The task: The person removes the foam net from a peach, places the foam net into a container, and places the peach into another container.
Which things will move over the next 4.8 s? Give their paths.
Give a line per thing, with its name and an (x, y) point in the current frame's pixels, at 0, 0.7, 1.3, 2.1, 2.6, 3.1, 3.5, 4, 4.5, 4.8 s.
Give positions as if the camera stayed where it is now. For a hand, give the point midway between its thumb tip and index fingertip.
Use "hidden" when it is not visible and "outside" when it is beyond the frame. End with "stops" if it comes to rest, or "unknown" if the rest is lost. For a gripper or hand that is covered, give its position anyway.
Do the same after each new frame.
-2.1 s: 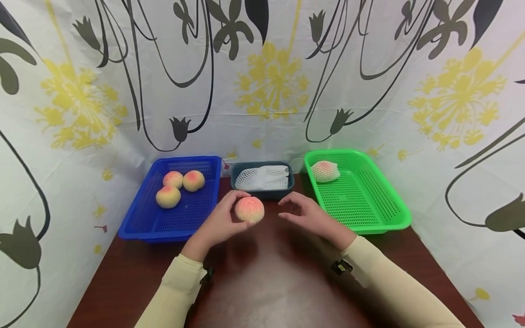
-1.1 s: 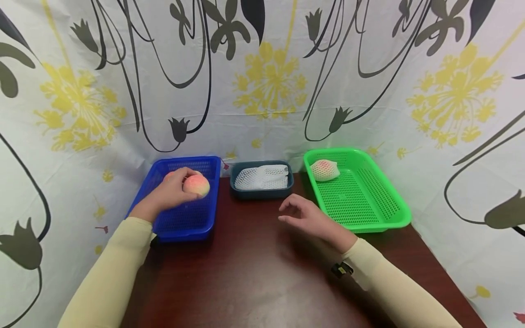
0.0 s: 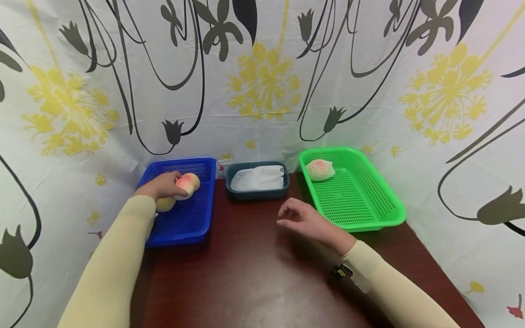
yellow-pink peach: (184, 187) (187, 196) stops
left hand: (190, 188) (191, 195) (191, 196) (221, 190) (252, 219) (254, 220) (260, 217) (296, 203) (325, 205) (346, 210)
right hand: (284, 220) (284, 222) (283, 224) (284, 222) (283, 224) (283, 224) (291, 217) (323, 203) (343, 197) (352, 186)

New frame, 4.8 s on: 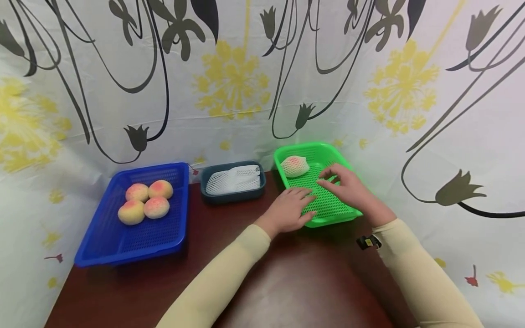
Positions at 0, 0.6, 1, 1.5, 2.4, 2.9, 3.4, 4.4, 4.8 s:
yellow-pink peach: (294, 167) (294, 167) (294, 167) (290, 168) (294, 163) (294, 167) (268, 187) (234, 215) (233, 222)
white foam net: (295, 167) (295, 167) (295, 167) (289, 169) (293, 163) (293, 167) (267, 187) (233, 215) (231, 222)
left hand: (320, 204) (326, 208) (325, 208) (324, 208) (325, 208) (305, 210) (245, 203) (221, 204) (223, 205)
right hand: (324, 180) (321, 165) (305, 160) (294, 167) (297, 163) (297, 168) (270, 188) (238, 214) (236, 222)

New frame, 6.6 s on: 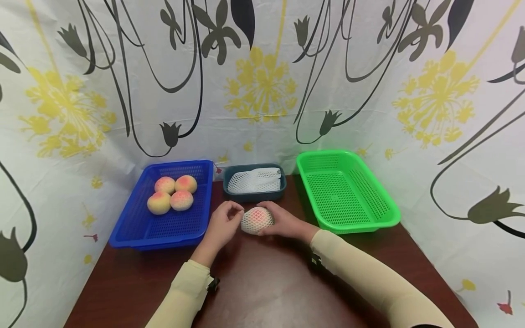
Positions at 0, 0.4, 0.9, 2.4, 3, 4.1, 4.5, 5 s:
yellow-pink peach: (258, 220) (259, 219) (262, 199) (259, 201) (248, 204) (224, 201) (221, 201) (219, 200)
white foam net: (257, 220) (257, 219) (259, 200) (257, 202) (261, 202) (258, 171) (244, 162) (232, 174)
left hand: (248, 211) (248, 209) (240, 200) (257, 204) (252, 203) (228, 199) (224, 199) (222, 198)
right hand: (262, 219) (263, 218) (266, 198) (261, 203) (270, 204) (272, 171) (257, 162) (244, 177)

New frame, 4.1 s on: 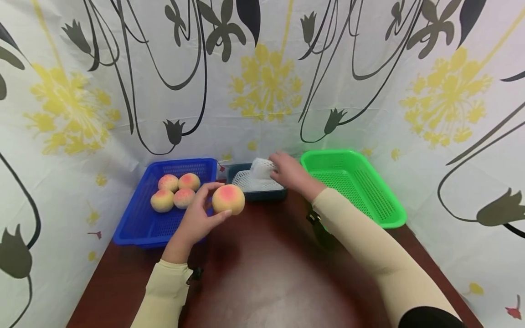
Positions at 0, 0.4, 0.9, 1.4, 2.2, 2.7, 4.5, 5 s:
yellow-pink peach: (228, 200) (225, 200) (223, 199) (220, 198) (211, 199) (188, 195) hidden hidden
white foam net: (262, 169) (248, 160) (236, 173) (237, 183) (238, 183) (252, 181) stops
left hand: (232, 198) (228, 198) (226, 197) (223, 197) (216, 197) (194, 195) unknown
right hand: (276, 170) (261, 161) (247, 176) (244, 185) (247, 185) (257, 189) (270, 210) (269, 212)

